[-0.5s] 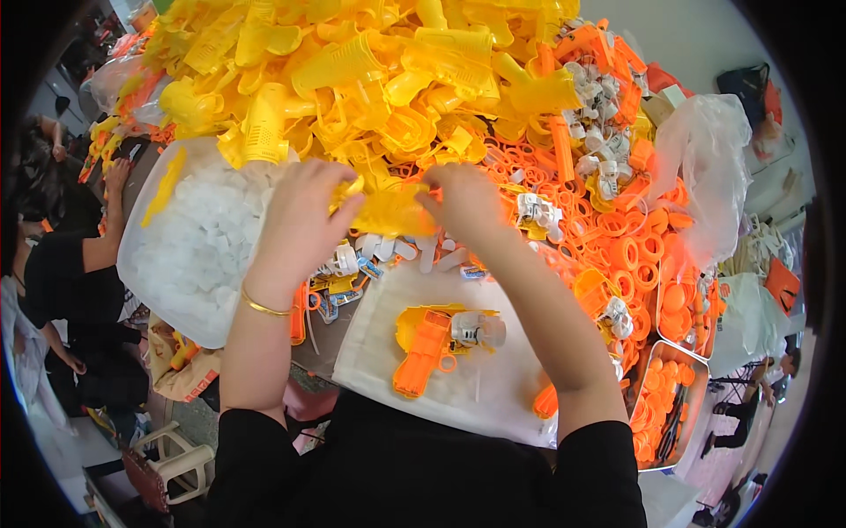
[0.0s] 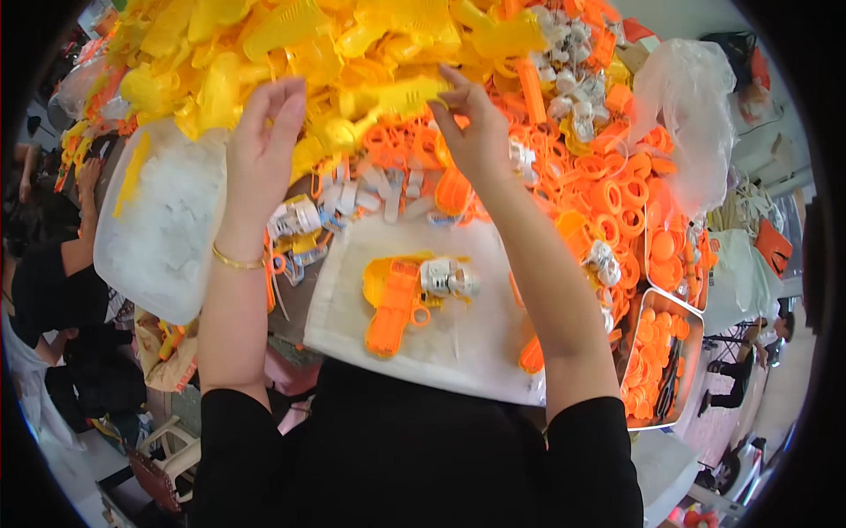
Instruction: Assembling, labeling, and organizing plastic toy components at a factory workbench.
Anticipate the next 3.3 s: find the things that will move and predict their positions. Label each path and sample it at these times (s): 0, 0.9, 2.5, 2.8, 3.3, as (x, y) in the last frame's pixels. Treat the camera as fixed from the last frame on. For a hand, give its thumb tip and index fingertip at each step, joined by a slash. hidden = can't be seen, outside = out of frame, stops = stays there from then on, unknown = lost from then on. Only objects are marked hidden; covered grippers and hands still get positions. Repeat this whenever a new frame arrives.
yellow vented toy gun shell half: (399, 96) (438, 281) (407, 285) (410, 267) (412, 283)
toy gun assembly with orange grip and white mechanism: (404, 293) (404, 293) (385, 339) (403, 324) (446, 321)
left hand: (317, 111)/(304, 85) (426, 315)/(418, 250) (402, 326)/(389, 257) (410, 309)/(392, 238) (426, 339)/(425, 271)
right hand: (430, 110)/(443, 102) (470, 300)/(461, 252) (462, 279)/(451, 254) (472, 276)/(465, 243) (456, 308)/(463, 279)

